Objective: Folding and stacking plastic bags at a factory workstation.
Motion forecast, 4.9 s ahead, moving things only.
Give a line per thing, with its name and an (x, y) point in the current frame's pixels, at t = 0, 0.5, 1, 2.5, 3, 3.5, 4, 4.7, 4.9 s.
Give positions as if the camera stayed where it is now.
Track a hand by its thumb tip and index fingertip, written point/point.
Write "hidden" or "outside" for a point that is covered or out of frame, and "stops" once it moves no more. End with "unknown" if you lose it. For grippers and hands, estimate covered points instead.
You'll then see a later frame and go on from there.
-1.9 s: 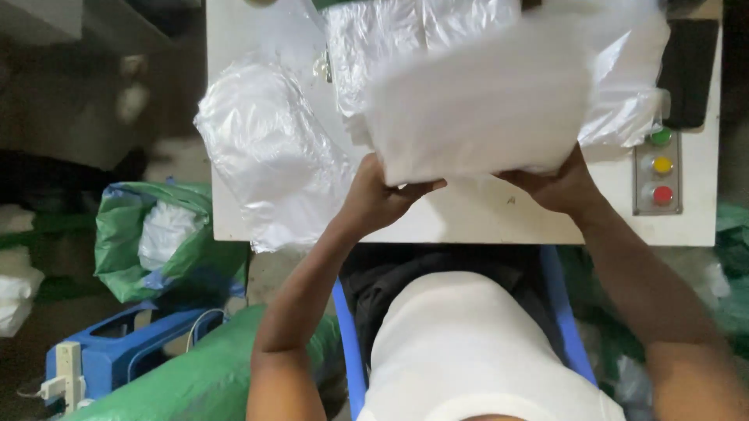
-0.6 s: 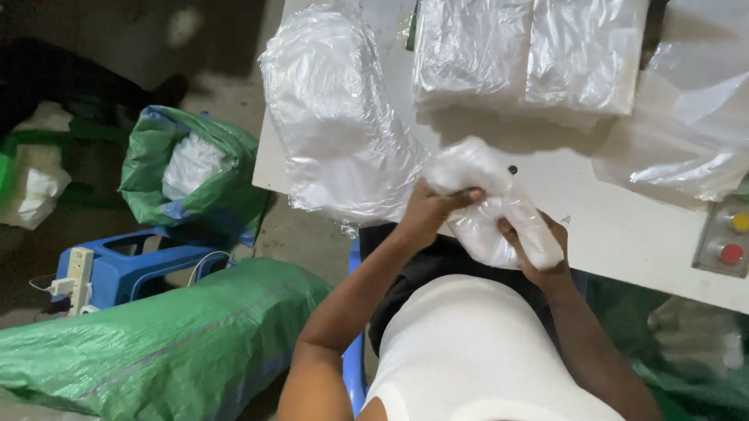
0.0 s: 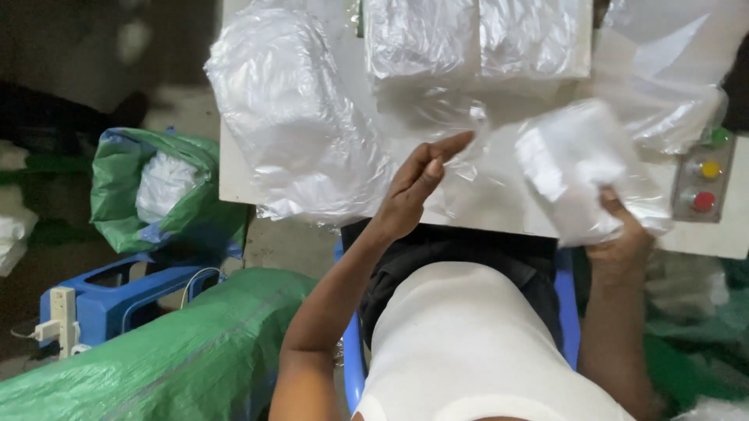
bundle of white plastic bags: (582, 172) (539, 195) (489, 208) (496, 179) (488, 171) (480, 177) stops
bundle of white plastic bags: (661, 70) (661, 70) (661, 70) (661, 70) (661, 70) (649, 42) (602, 183) (487, 300) (481, 283)
clear plastic wrapper bag: (454, 140) (490, 151) (507, 194) (506, 162) (525, 146) (538, 160) stops
left hand: (433, 160)/(446, 146) (463, 184)/(453, 165) (456, 187)/(445, 189) (491, 187)/(475, 127) (465, 175)/(466, 138) (448, 178)/(450, 156) (564, 214)/(523, 148) (446, 235)/(449, 216) (473, 257)/(502, 263)
right hand: (584, 197)/(591, 182) (538, 225)/(533, 206) (534, 212)/(524, 195) (560, 176)/(552, 158) (479, 174)/(500, 125) (657, 22)/outside (589, 239)/(638, 187) (495, 306)/(433, 283) (552, 329)/(474, 260)

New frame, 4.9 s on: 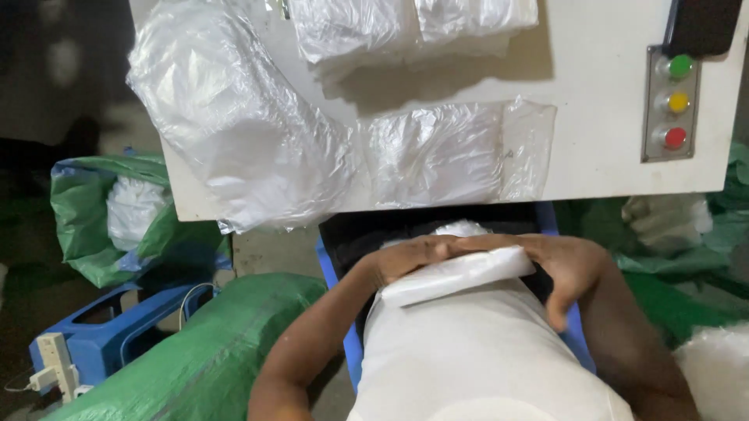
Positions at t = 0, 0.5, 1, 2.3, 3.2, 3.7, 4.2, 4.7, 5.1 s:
bundle of white plastic bags: (456, 271) (469, 165) (456, 161) (452, 182) (510, 176) (458, 190) (459, 201) (492, 175) (536, 154)
clear plastic wrapper bag: hidden hidden hidden (246, 151) (474, 139) (453, 180) (454, 195) (479, 167) (522, 150)
left hand: (445, 244)/(479, 244) (416, 191)/(414, 178) (393, 189)/(387, 139) (256, 162)/(248, 172) (417, 153)/(407, 145) (418, 178)/(411, 173) (432, 159)/(424, 155) (423, 151)/(423, 146) (440, 161)/(428, 155)
right hand: (532, 309)/(447, 248) (483, 202)/(480, 177) (384, 184)/(389, 134) (481, 219)/(465, 178) (519, 213)/(524, 173) (509, 166)/(508, 119) (504, 182)/(498, 133) (517, 193)/(503, 144) (514, 199)/(498, 144)

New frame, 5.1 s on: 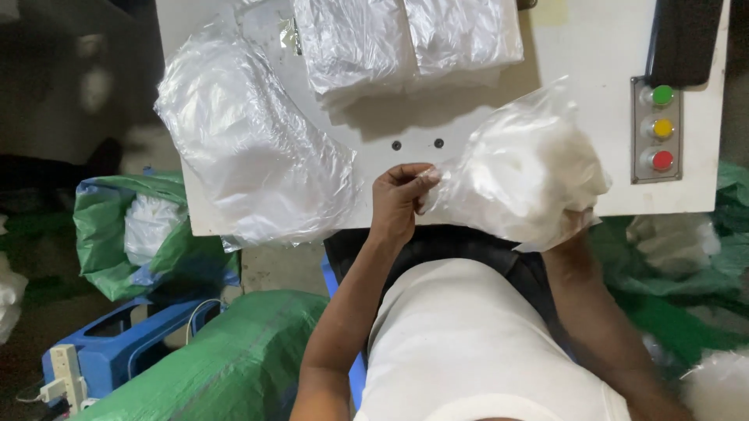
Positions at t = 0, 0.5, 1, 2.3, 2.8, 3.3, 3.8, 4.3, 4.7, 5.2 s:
bundle of white plastic bags: (529, 173) (520, 171) (466, 205) (443, 172) (473, 156) (462, 195) (457, 213) (405, 153) (421, 149) (447, 160)
clear plastic wrapper bag: (515, 170) (486, 167) (461, 199) (470, 178) (494, 152) (465, 181) (459, 204) (407, 148) (423, 144) (447, 157)
left hand: (439, 180)/(429, 173) (420, 158)/(416, 152) (437, 161)/(425, 167) (552, 263)/(554, 237) (453, 163)/(454, 130) (467, 167)/(463, 135) (466, 173)/(450, 165) (421, 177)/(416, 167) (449, 170)/(447, 159) (469, 165)/(472, 165)
right hand: (505, 215)/(492, 165) (554, 226)/(530, 173) (536, 243)/(510, 176) (524, 151)/(526, 137) (454, 153)/(465, 114) (491, 153)/(492, 133) (479, 167)/(491, 173) outside outside (469, 165)/(472, 191)

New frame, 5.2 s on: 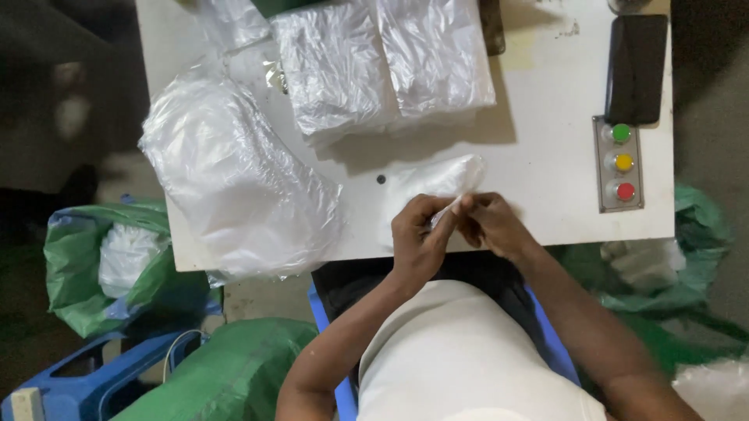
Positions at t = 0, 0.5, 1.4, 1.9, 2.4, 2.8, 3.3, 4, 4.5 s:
bundle of white plastic bags: (431, 193) (460, 63) (439, 61) stops
bundle of white plastic bags: hidden hidden outside outside outside outside (350, 225) (428, 201) (415, 201)
bundle of white plastic bags: hidden hidden outside outside outside outside (550, 103) stops
clear plastic wrapper bag: (431, 193) (458, 65) hidden hidden hidden hidden hidden hidden hidden
left hand: (452, 203)/(455, 202) (422, 233)/(419, 219) (295, 181)/(293, 169) (152, 5)/(231, 65) outside outside (322, 229)/(314, 206) (383, 221)/(385, 227) (385, 204)/(362, 203)
right hand: (451, 198)/(455, 221) (458, 69)/(499, 14) (554, 22)/(544, 24) outside/(592, 23) outside outside (502, 221)/(435, 208) (470, 242)/(482, 211) (424, 241)/(411, 213)

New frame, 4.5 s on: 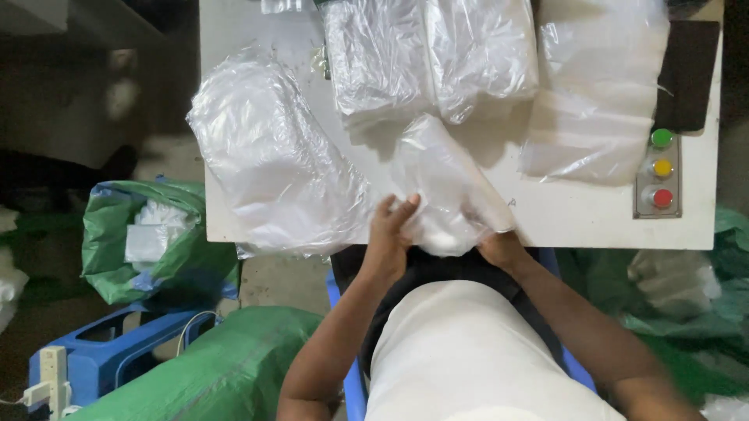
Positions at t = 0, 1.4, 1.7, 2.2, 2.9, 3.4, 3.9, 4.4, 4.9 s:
bundle of white plastic bags: (447, 187) (573, 203) (486, 211) (506, 213) (500, 201) (474, 160) (451, 144) (473, 132) (520, 120)
bundle of white plastic bags: (597, 91) (597, 91) (597, 91) (597, 91) (597, 91) (597, 91) (597, 91) (597, 91) (596, 74)
clear plastic wrapper bag: hidden (454, 186) (446, 199) (497, 219) (502, 200) (493, 166) (462, 151) (474, 148) (464, 166)
left hand: (418, 183)/(392, 186) (402, 175)/(446, 180) (423, 201)/(420, 193) (422, 208)/(415, 202) (500, 235)/(503, 232) (496, 261)/(504, 249) (439, 182)/(431, 150) (423, 189)/(414, 158) (418, 201)/(417, 182)
right hand: (453, 227)/(442, 198) (617, 229)/(611, 225) (509, 255)/(498, 210) (508, 270)/(465, 210) (492, 200)/(487, 187) (474, 165)/(450, 164) (534, 157)/(522, 134) (488, 170)/(490, 133) (581, 45)/outside

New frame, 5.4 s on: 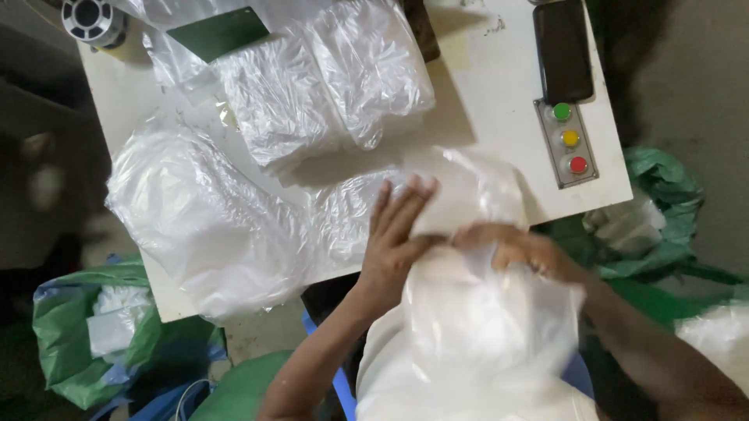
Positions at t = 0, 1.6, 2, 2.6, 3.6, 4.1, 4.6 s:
bundle of white plastic bags: (486, 287) (357, 226) (373, 220) (372, 221) (476, 186) (439, 218) (401, 247)
clear plastic wrapper bag: hidden hidden hidden hidden (363, 226) (415, 202) (403, 238)
left hand: (445, 247)/(435, 227) (345, 232)/(303, 200) (369, 221)/(354, 191) (360, 219)/(315, 194) (327, 225)/(343, 230) (374, 228)/(369, 214) (376, 238)/(371, 239)
right hand: (493, 212)/(527, 152) (392, 223)/(408, 181) (333, 251)/(323, 207) (397, 210)/(396, 185) (512, 187)/(520, 162) (459, 252)/(446, 232) (420, 256)/(424, 235)

